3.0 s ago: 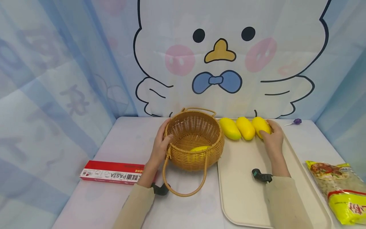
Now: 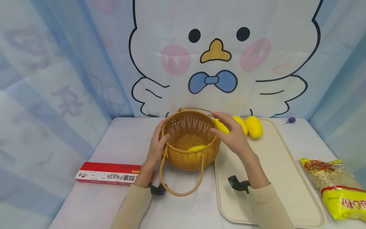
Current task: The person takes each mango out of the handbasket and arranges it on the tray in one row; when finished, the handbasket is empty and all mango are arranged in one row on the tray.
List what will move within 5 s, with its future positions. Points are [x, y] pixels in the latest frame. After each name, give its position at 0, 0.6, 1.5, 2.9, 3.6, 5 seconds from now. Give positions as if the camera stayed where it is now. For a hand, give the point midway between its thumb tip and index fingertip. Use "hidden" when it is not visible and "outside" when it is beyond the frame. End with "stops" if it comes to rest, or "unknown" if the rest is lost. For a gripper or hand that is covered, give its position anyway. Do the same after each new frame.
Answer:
yellow mango: [197, 149] [197, 149] [197, 149] [192, 149] [190, 146] [185, 124]
right hand: [212, 122] [195, 132] [189, 141] [191, 146] [191, 144] [188, 123]

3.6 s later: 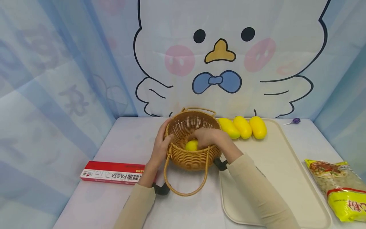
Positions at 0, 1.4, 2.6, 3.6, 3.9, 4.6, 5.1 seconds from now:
yellow mango: [194, 146] [189, 125] [212, 113] [244, 116] [256, 114] [272, 117] [279, 124]
right hand: [194, 144] [192, 124] [212, 112] [244, 114] [256, 110] [273, 113] [281, 119]

